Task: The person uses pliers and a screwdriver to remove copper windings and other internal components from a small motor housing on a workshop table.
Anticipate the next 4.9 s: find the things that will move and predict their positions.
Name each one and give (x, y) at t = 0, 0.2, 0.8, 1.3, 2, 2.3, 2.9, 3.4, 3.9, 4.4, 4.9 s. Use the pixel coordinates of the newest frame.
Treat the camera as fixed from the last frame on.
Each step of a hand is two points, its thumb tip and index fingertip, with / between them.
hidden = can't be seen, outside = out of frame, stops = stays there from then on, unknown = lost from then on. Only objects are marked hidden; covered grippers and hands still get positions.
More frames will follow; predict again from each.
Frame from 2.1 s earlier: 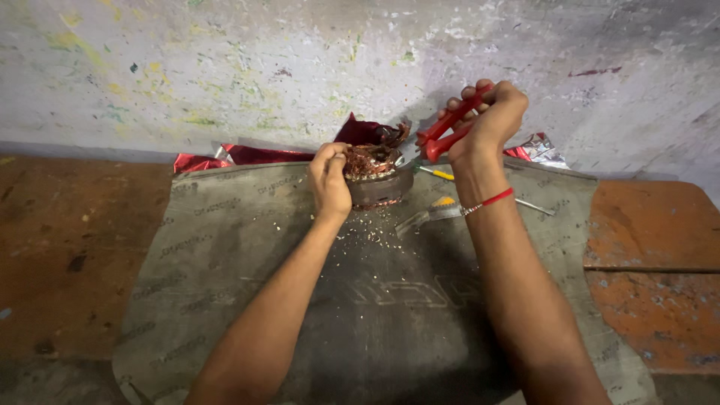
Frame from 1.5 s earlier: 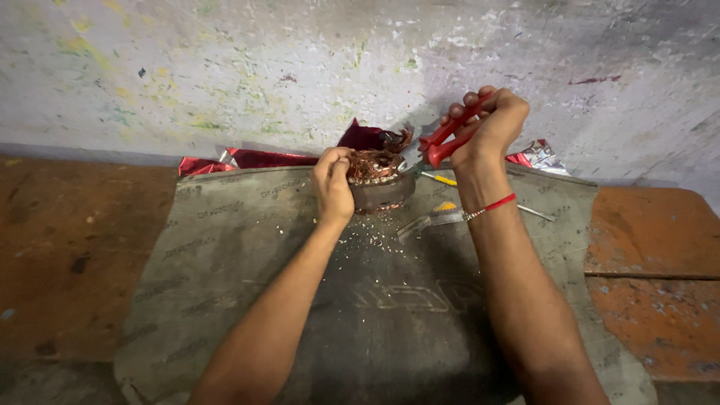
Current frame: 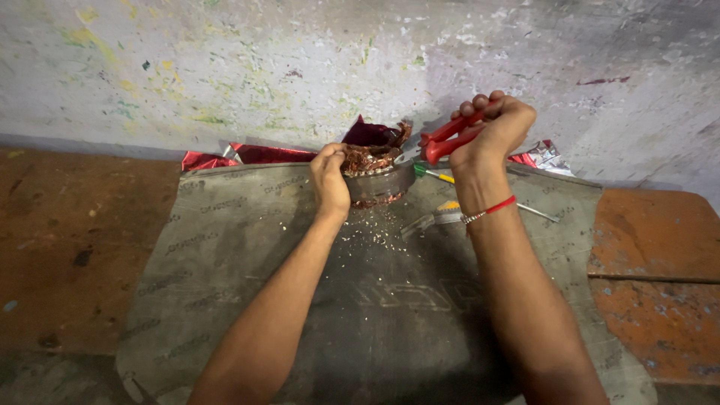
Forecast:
right hand: (493, 107)/(497, 101) (494, 104)/(496, 99) (501, 99)/(491, 82) (491, 100)/(481, 84) (497, 101)/(481, 100) (498, 100)/(488, 106) (496, 90)/(492, 103) (486, 102)/(482, 80) (486, 101)/(488, 84) (506, 97)/(490, 100) (501, 103)/(487, 100)

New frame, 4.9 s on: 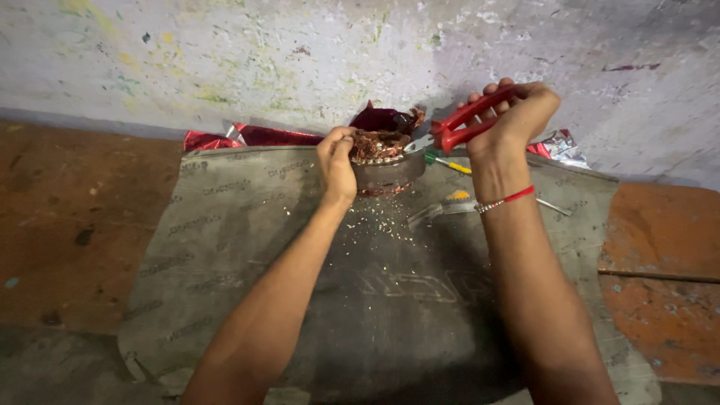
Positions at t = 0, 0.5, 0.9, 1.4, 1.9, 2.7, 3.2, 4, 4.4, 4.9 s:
right hand: (521, 87)/(507, 84) (523, 75)/(514, 90) (493, 90)/(503, 61) (496, 86)/(496, 81) (497, 90)/(498, 78) (523, 67)/(515, 72) (520, 57)/(511, 79) (490, 87)/(510, 57) (488, 90)/(509, 58) (505, 89)/(508, 75)

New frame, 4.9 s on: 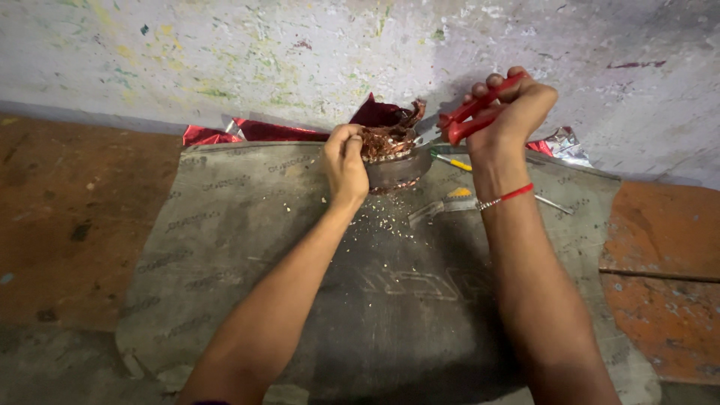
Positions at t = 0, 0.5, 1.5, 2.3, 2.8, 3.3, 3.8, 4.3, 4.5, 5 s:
right hand: (509, 87)/(512, 73) (502, 80)/(506, 53) (546, 53)/(519, 62) (548, 49)/(525, 70) (539, 60)/(519, 75) (540, 52)/(517, 77) (550, 46)/(523, 86) (506, 86)/(500, 75) (507, 84)/(511, 83) (508, 83)/(504, 59)

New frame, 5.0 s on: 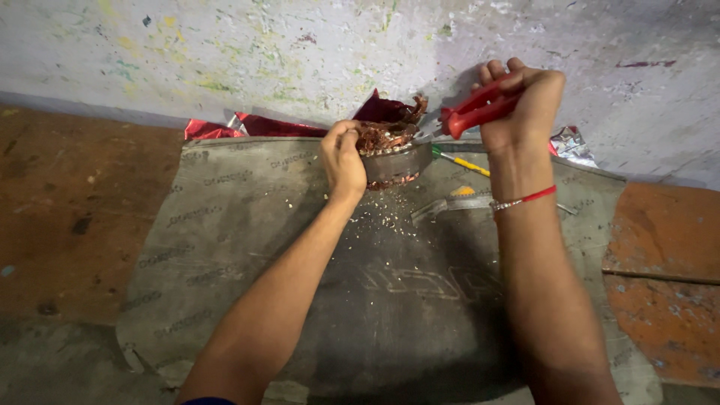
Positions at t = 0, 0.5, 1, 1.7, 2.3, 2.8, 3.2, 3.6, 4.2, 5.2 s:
red-handled cutting pliers: (465, 115) (459, 113) (459, 115) (462, 122) (468, 118) (464, 117) (457, 114) (457, 122) (459, 132) (456, 116)
right hand: (513, 79)/(509, 54) (501, 82)/(516, 47) (495, 87)/(515, 52) (515, 84)/(518, 79) (521, 73)/(507, 55) (515, 78)/(511, 56) (502, 81)/(511, 51) (505, 87)/(520, 86) (517, 102)/(515, 107) (509, 77)/(504, 60)

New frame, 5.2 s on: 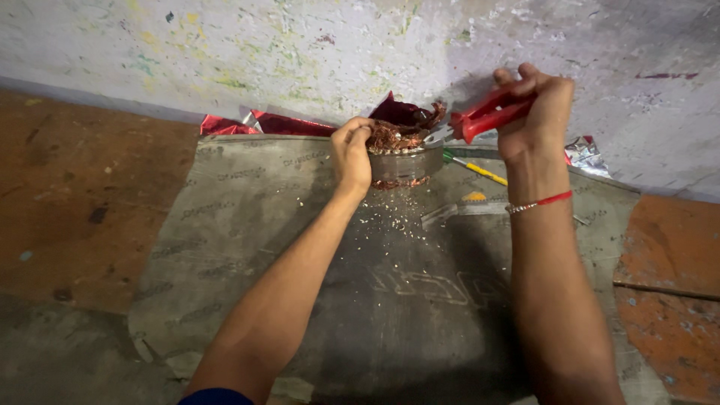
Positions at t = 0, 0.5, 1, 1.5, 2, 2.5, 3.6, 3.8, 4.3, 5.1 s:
red-handled cutting pliers: (474, 121) (470, 114) (467, 113) (465, 126) (471, 114) (460, 115) (419, 222) (400, 262) (392, 265) (392, 265)
right hand: (529, 84)/(525, 67) (519, 92)/(530, 65) (508, 89)/(527, 45) (517, 97)/(517, 75) (518, 86)/(508, 63) (507, 103)/(496, 77) (380, 206)/(370, 204) (362, 275)/(384, 248) (422, 147)/(416, 126) (415, 131)/(416, 126)

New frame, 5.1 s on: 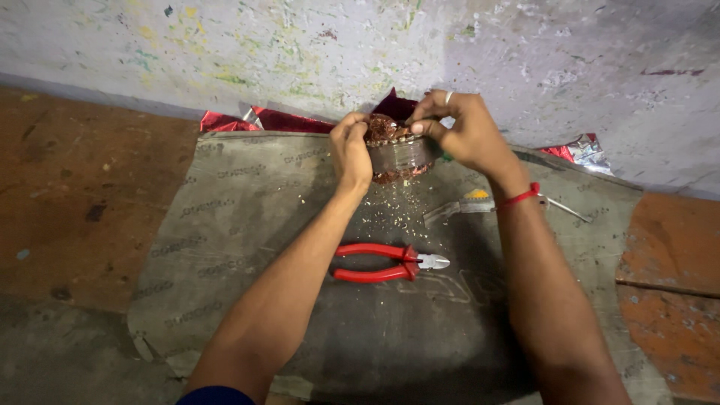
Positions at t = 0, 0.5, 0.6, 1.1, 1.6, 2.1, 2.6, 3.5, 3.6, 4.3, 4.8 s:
right hand: (413, 127)/(414, 121) (414, 168)/(430, 134) (407, 165)/(422, 127) (414, 168)/(427, 134) (413, 165)/(424, 130) (407, 177)/(431, 142) (399, 167)/(420, 138) (407, 169)/(418, 142) (423, 167)/(414, 134) (416, 144)/(407, 123) (408, 134)/(405, 119)

